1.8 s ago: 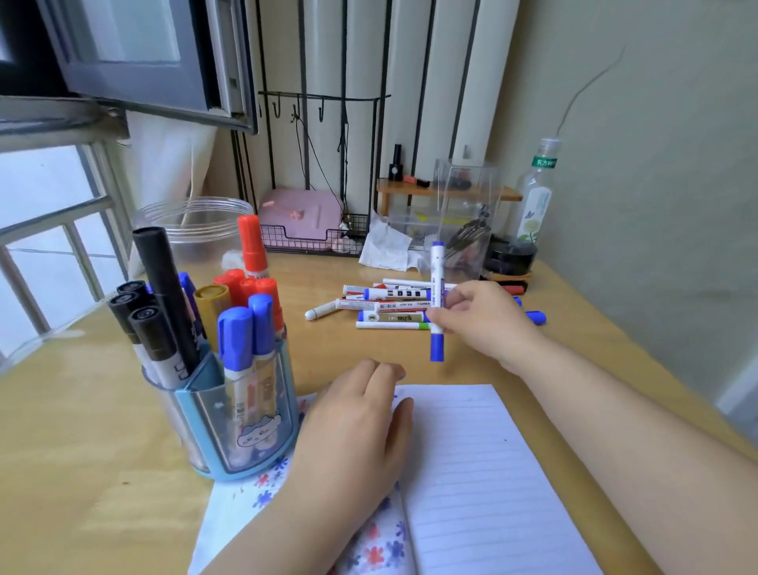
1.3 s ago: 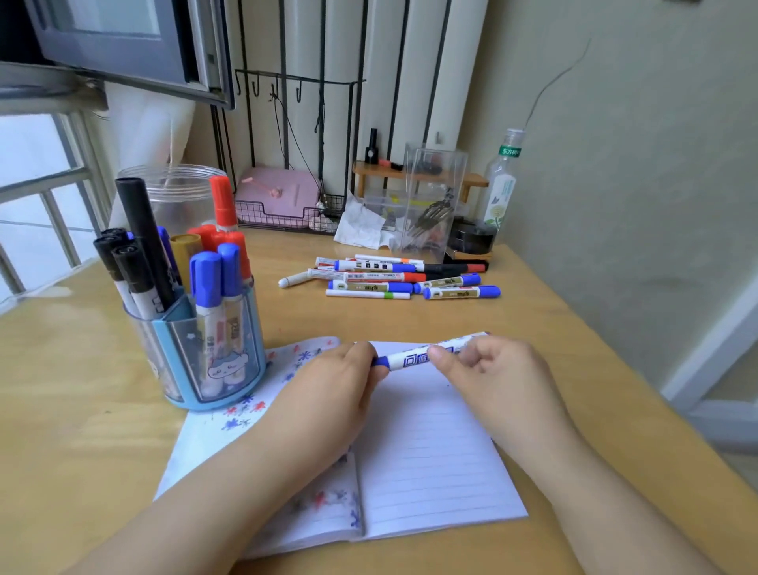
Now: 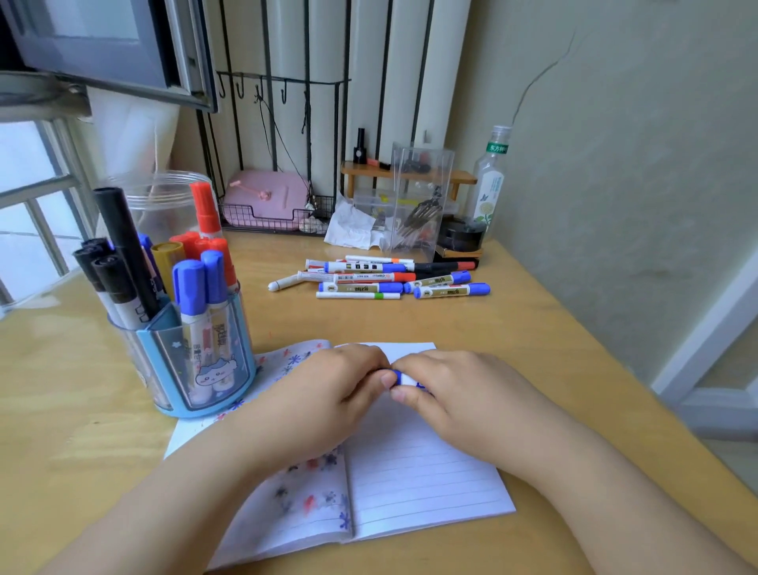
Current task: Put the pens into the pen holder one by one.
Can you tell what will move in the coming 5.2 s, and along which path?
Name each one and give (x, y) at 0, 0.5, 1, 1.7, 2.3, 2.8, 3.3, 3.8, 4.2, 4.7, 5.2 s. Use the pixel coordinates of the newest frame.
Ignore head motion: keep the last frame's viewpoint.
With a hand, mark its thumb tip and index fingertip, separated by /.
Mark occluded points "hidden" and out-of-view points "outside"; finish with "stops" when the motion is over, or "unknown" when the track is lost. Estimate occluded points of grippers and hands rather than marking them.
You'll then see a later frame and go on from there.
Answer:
white marker with blue cap: (415, 382) outside (479, 536) (566, 503) (434, 360) (414, 311) (415, 313) (399, 318) (397, 318) (398, 317) (420, 302)
left hand: (402, 365)/(394, 385) outside (401, 568)/outside outside (339, 423)/(314, 429) (363, 389)/(355, 388) (356, 390)/(360, 381) (357, 388)/(359, 382) (355, 388)/(358, 382) (353, 388)/(358, 382) (345, 353)/(335, 371)
right hand: (384, 374)/(379, 364) (404, 573)/outside outside (499, 510)/(488, 541) (412, 340)/(391, 334) (368, 310)/(384, 320) (366, 312)/(389, 327) (353, 325)/(374, 335) (353, 327)/(376, 337) (354, 328)/(376, 336) (370, 296)/(392, 319)

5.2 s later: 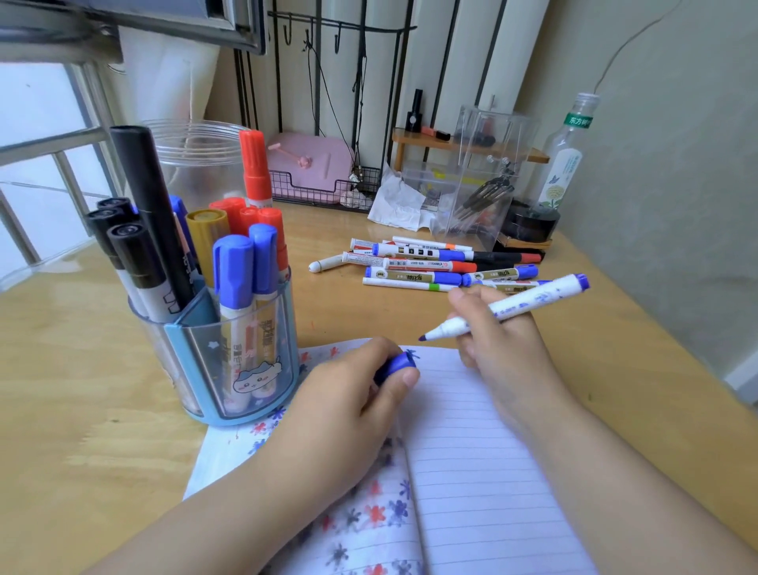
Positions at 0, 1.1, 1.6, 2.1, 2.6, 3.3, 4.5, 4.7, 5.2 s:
white marker with blue cap: (509, 307) (482, 313) (413, 309) (410, 309) (306, 226) (337, 282) (243, 251) (217, 265) (232, 267)
blue and clear pen holder: (221, 357) (221, 357) (221, 357) (221, 357) (221, 357) (204, 367) (231, 357) (231, 357) (226, 362)
left hand: (420, 368)/(404, 388) (424, 360)/(397, 380) (391, 314)/(365, 351) (127, 362)/(109, 361) (1, 201)/(31, 166) (102, 384)/(108, 315) (171, 460)/(201, 321) (172, 446)/(202, 317) (195, 420)/(197, 281)
right hand: (442, 293)/(472, 325) (405, 320)/(449, 342) (428, 306)/(406, 284) (386, 318)/(386, 337) (261, 155)/(311, 225) (313, 241)/(309, 285) (195, 263)/(227, 237) (214, 224)/(188, 123) (178, 181)/(183, 163)

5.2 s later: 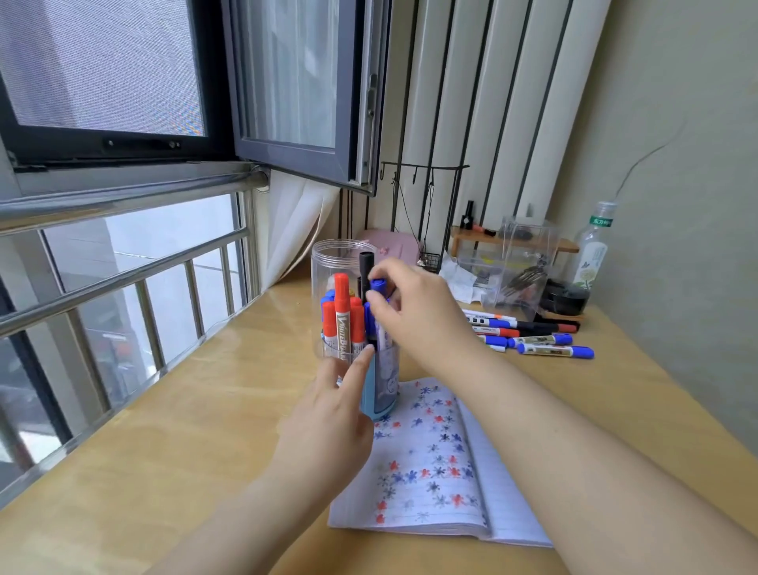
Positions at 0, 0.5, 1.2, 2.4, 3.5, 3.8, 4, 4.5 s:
white marker with red cap: hidden hidden (491, 327) (494, 321) (530, 476) (566, 463) (573, 455) (551, 361)
left hand: (359, 404)/(367, 332) (368, 398)/(370, 332) (472, 370)/(471, 350) (464, 369)/(461, 361) (506, 469)/(488, 477) (466, 447)/(438, 439) (463, 434)/(449, 426) (486, 402)/(482, 391)
right hand: (370, 288)/(369, 279) (397, 287)/(389, 267) (516, 368)/(511, 363) (487, 328)/(489, 331) (515, 482)/(494, 465) (533, 448)/(551, 483) (533, 414)/(518, 393) (505, 362)/(508, 373)

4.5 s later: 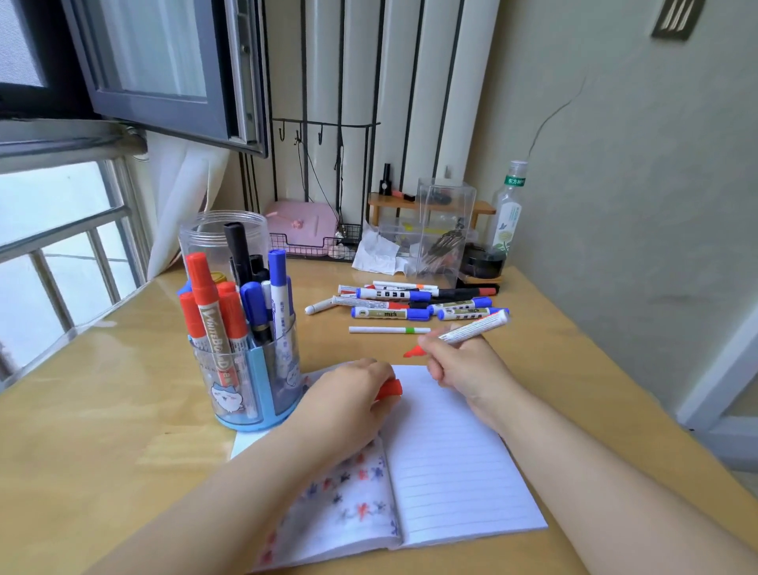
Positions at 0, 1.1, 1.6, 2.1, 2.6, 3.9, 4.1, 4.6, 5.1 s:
white marker with red cap: (459, 333) (436, 342) (434, 342) (449, 337) (434, 331) (382, 337) (368, 368) (357, 295) (264, 146)
left hand: (399, 384)/(397, 371) (400, 402)/(403, 387) (400, 401)/(403, 387) (400, 386)/(398, 383) (386, 363)/(383, 369) (361, 347)/(354, 362) (370, 362)/(360, 367) (259, 334)/(266, 318) (182, 241)/(185, 215)
right hand: (419, 337)/(422, 349) (405, 348)/(421, 359) (405, 349)/(420, 360) (412, 339)/(426, 350) (397, 327)/(414, 343) (399, 328)/(407, 335) (375, 376)/(357, 361) (352, 293)/(353, 302) (268, 128)/(269, 137)

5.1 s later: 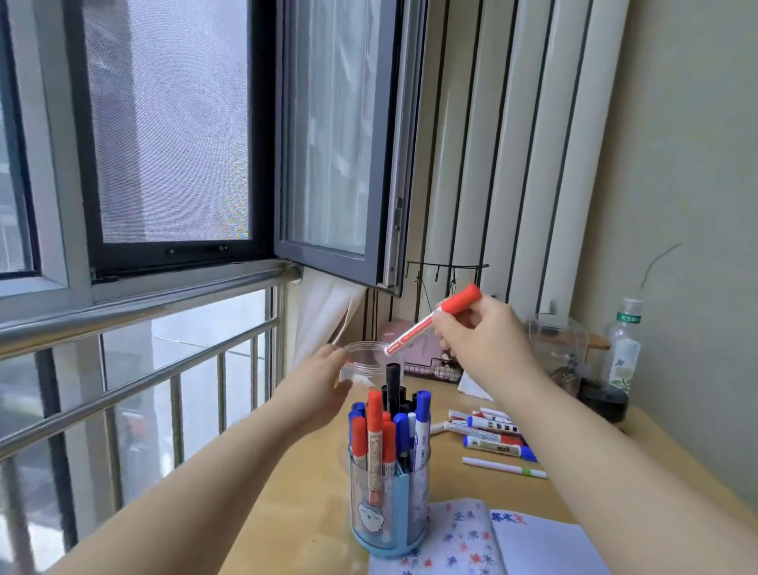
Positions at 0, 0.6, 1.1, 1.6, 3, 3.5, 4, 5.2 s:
white marker with red cap: (431, 320) (440, 350) (480, 365) (400, 558) stops
thin white pen with green band: (505, 467) (505, 467) (505, 467) hidden (492, 465) (589, 513) outside (580, 517)
clear plastic jar: (366, 377) (266, 422) (379, 513) (380, 533) (340, 523) stops
left hand: (350, 372)/(352, 350) (250, 401)/(242, 403) (354, 496)/(361, 474) (364, 517)/(356, 457) (523, 520)/(521, 503) (562, 529)/(549, 529) (574, 555)/(561, 558) (535, 573)/outside
right hand: (436, 310)/(436, 315) (448, 344)/(442, 342) (506, 344)/(490, 361) (399, 437)/(437, 485) (520, 464)/(520, 461) (562, 521)/(559, 531) outside (554, 494)/(535, 482)

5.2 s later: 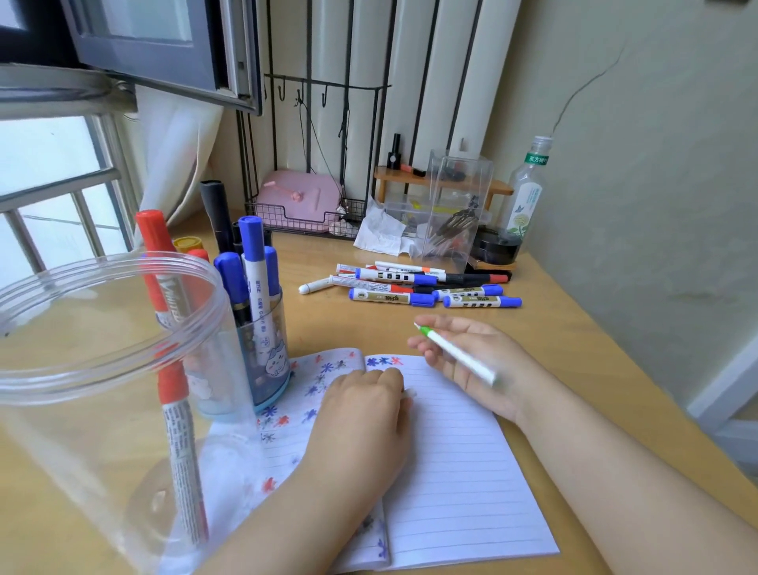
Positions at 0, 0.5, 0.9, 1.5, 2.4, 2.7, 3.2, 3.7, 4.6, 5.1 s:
thin white pen with green band: (457, 353) (452, 333) (447, 335) (449, 334) (488, 318) (532, 366) (532, 368) (508, 375) (468, 287) (142, 346)
left hand: (401, 412)/(393, 417) (402, 405)/(397, 425) (402, 403)/(398, 419) (404, 403)/(399, 418) (410, 368)/(414, 376) (422, 375)/(430, 384) (433, 384)/(439, 396) (448, 388)/(452, 399) (395, 356)/(394, 351) (30, 505)/(13, 505)
right hand: (432, 335)/(413, 325) (411, 331)/(426, 349) (408, 336)/(429, 353) (414, 338)/(435, 353) (444, 312)/(441, 330) (483, 353)/(492, 370) (480, 358)/(491, 374) (466, 363)/(488, 386) (450, 287)/(455, 314) (104, 265)/(171, 320)

